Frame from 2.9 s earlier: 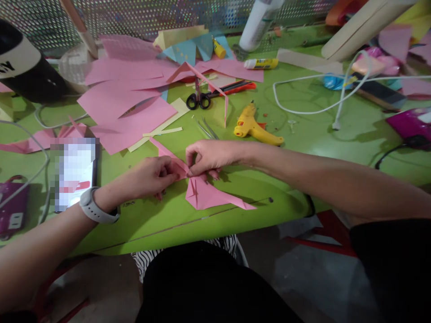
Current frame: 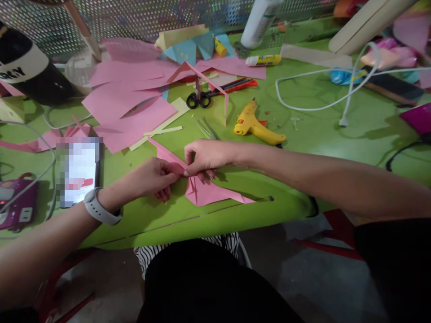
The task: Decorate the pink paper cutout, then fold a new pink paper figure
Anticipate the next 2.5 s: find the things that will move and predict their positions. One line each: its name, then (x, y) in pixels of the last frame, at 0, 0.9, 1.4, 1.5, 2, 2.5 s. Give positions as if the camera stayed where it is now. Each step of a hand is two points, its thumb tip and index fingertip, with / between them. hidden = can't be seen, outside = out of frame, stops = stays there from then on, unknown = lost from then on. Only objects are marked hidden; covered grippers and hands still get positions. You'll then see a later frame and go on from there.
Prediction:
left hand: (181, 181)/(182, 182) (177, 184)/(167, 192) (172, 186)/(158, 195) (171, 186)/(156, 195) (153, 170)/(146, 175) (177, 172)/(177, 165)
right hand: (183, 178)/(189, 172) (179, 181)/(189, 170) (180, 181)/(189, 172) (180, 181)/(188, 172) (180, 165)/(189, 160) (195, 169)/(202, 164)

